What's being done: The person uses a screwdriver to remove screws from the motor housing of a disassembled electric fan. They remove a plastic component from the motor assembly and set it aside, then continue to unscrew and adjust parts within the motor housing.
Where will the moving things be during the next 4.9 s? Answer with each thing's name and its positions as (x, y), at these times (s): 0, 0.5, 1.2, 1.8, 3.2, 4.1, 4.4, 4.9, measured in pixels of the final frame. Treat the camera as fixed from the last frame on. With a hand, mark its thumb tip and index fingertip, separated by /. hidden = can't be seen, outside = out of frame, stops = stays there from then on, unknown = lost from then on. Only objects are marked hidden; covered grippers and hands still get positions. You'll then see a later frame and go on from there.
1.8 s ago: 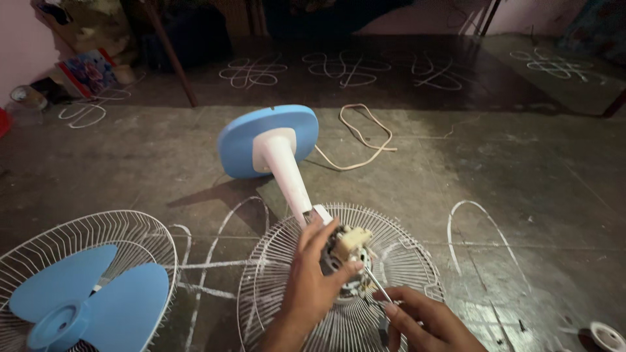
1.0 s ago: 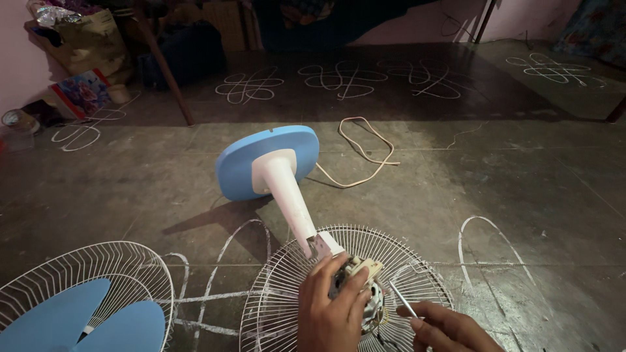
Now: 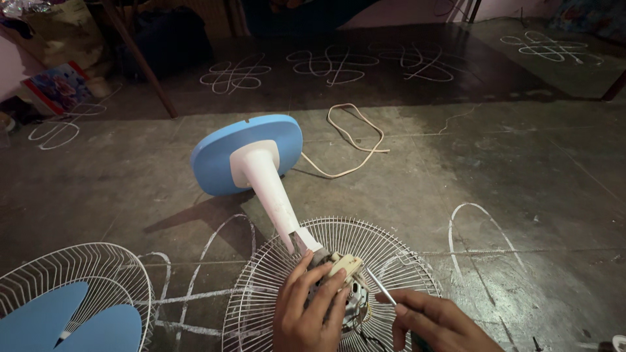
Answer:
green-handled screwdriver with yellow collar: (404, 314) (403, 317) (405, 314) (402, 304) (403, 295) (398, 299) (401, 289) (404, 289)
left hand: (346, 294)/(342, 273) (345, 293)/(340, 270) (345, 291)/(342, 268) (361, 266)/(344, 249) (365, 257)/(348, 243) (363, 256)/(343, 244) (364, 256)/(346, 243) (359, 258)/(347, 239)
right hand: (401, 307)/(385, 296) (396, 303)/(389, 300) (399, 304)/(385, 299) (386, 293)/(385, 306) (393, 280)/(386, 289) (390, 287)/(394, 308) (405, 296)/(392, 285) (415, 305)/(407, 308)

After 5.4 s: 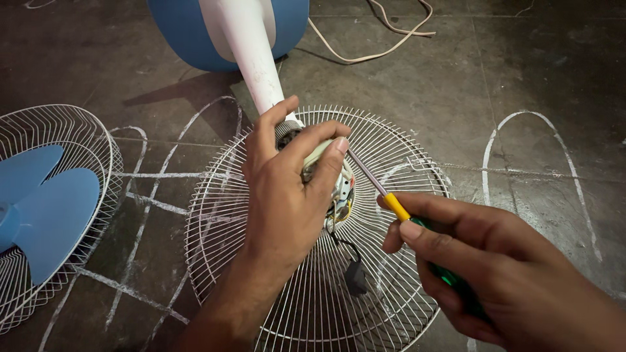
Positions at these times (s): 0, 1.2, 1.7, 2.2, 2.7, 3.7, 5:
left hand: (341, 147)/(342, 135) (339, 144)/(338, 135) (299, 135)/(242, 97) (292, 141)/(315, 123) (297, 144)/(316, 123) (317, 209)/(303, 144) (323, 193)/(308, 146)
right hand: (411, 231)/(401, 235) (413, 231)/(409, 219) (434, 217)/(400, 224) (419, 188)/(408, 237) (406, 218)/(407, 211) (436, 215)/(408, 207) (437, 217)/(420, 237)

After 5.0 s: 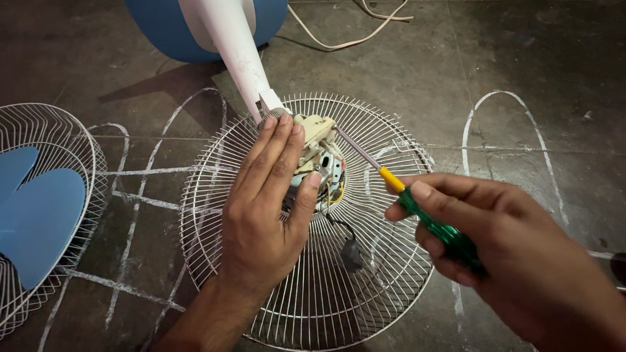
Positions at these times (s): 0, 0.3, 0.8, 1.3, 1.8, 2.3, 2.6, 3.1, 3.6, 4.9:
left hand: (317, 176)/(300, 130) (316, 175)/(299, 130) (316, 174)/(301, 132) (315, 174)/(299, 131) (313, 173)/(300, 130) (313, 173)/(299, 129) (310, 175)/(299, 129) (304, 177)/(297, 129) stops
right hand: (426, 192)/(410, 213) (403, 212)/(405, 187) (439, 172)/(423, 202) (415, 203)/(411, 187) (446, 170)/(414, 197) (433, 188)/(412, 216) (424, 198)/(411, 197) (406, 209)/(417, 181) (424, 183)/(409, 209) (430, 192)/(407, 212)

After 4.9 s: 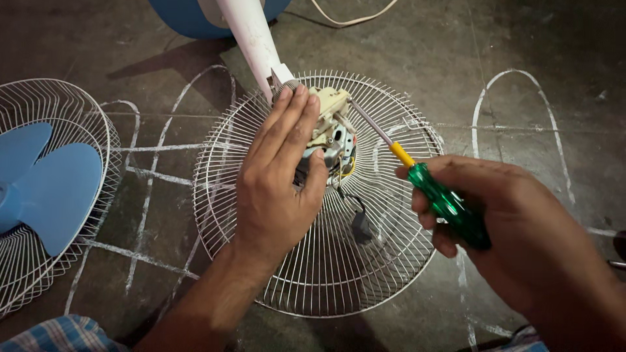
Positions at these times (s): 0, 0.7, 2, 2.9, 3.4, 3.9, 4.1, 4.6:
left hand: (316, 151)/(313, 99) (313, 152)/(312, 96) (315, 153)/(308, 95) (333, 165)/(281, 100) (317, 200)/(257, 151) (314, 200)/(259, 153) stops
right hand: (442, 165)/(418, 186) (416, 179)/(427, 150) (407, 183)/(404, 166) (396, 192)/(406, 165) (423, 173)/(400, 176) (405, 181)/(414, 164) (433, 156)/(405, 177) (396, 183)/(413, 162)

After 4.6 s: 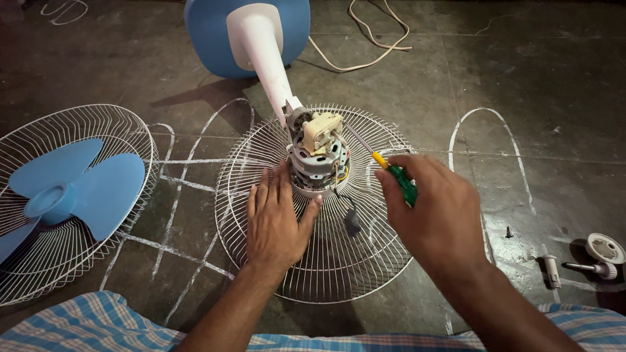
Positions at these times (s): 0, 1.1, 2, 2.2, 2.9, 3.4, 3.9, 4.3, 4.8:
left hand: (319, 198)/(279, 163) (317, 198)/(279, 164) (318, 197)/(278, 163) (322, 200)/(279, 164) (328, 205)/(279, 163) stops
right hand: (379, 175)/(391, 161) (371, 187)/(385, 167) (371, 194)/(378, 168) (368, 190)/(377, 169) (370, 189)/(376, 168) (366, 187)/(371, 174) (392, 165)/(378, 172) (379, 178)/(377, 168) (372, 178)/(377, 175)

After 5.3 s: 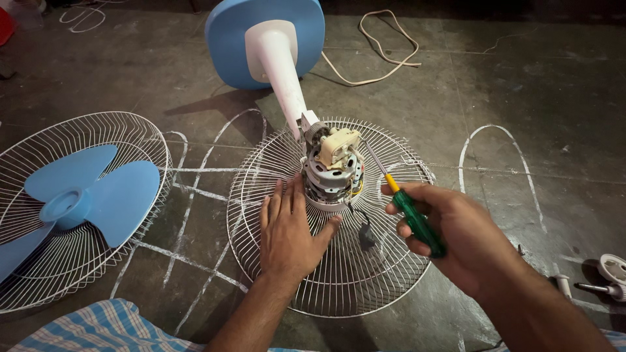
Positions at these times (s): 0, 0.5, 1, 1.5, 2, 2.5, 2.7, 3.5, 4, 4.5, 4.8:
green-handled screwdriver with yellow collar: (393, 185) (392, 184) (418, 183) (376, 144) (379, 145) (384, 145) (382, 143) (432, 174) (449, 176) (474, 168) (536, 183)
small metal screw: hidden hidden hidden hidden hidden hidden hidden hidden (416, 197) (417, 193) (436, 187)
left hand: (342, 220)/(292, 176) (341, 218)/(294, 176) (330, 190)/(295, 169) (340, 158)/(336, 131) (342, 163)/(338, 131) (345, 167)/(346, 137) (345, 166)/(347, 136) (350, 178)/(342, 168) (404, 200)/(405, 196) (400, 197)/(404, 188) (420, 197)/(415, 185)
right hand: (413, 185)/(392, 196) (388, 205)/(397, 184) (412, 193)/(411, 200) (355, 150)/(357, 156) (359, 157)/(361, 157) (362, 151)/(365, 159) (367, 151)/(364, 157) (420, 192)/(415, 193) (428, 205)/(420, 198) (470, 190)/(445, 196) (526, 190)/(516, 199)

